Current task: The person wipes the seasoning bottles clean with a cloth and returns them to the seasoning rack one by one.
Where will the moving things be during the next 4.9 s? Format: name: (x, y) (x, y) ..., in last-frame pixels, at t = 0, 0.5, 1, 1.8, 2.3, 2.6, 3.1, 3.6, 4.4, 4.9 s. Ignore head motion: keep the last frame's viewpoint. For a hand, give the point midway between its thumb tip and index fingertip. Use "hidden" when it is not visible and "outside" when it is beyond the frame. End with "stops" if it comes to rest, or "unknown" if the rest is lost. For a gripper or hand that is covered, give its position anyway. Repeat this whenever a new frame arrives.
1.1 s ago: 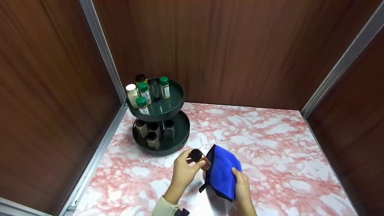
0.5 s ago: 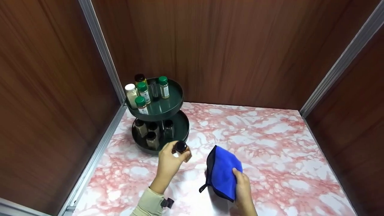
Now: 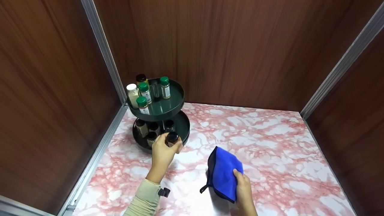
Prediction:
black-capped seasoning bottle with red-brown spice: (174, 142) (171, 136) stops
blue cloth with black trim: (224, 173) (225, 174) (226, 174) (227, 174) (228, 174) (228, 174) (229, 173) (232, 169) (243, 160) (245, 157)
left hand: (180, 137) (177, 132) (176, 131) (175, 131) (176, 133) (175, 133) (174, 134) (174, 134) (172, 132) (177, 132)
right hand: (234, 168) (235, 169) (236, 169) (237, 169) (238, 169) (238, 169) (239, 168) (241, 164) (251, 157) (255, 156)

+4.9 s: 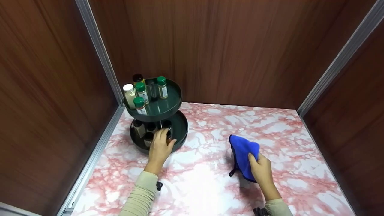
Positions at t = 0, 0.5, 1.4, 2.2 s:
blue cloth with black trim: (243, 155) (248, 151) (234, 155) (234, 159)
left hand: (175, 132) (182, 136) (192, 146) (195, 150)
right hand: (253, 154) (257, 150) (242, 159) (234, 160)

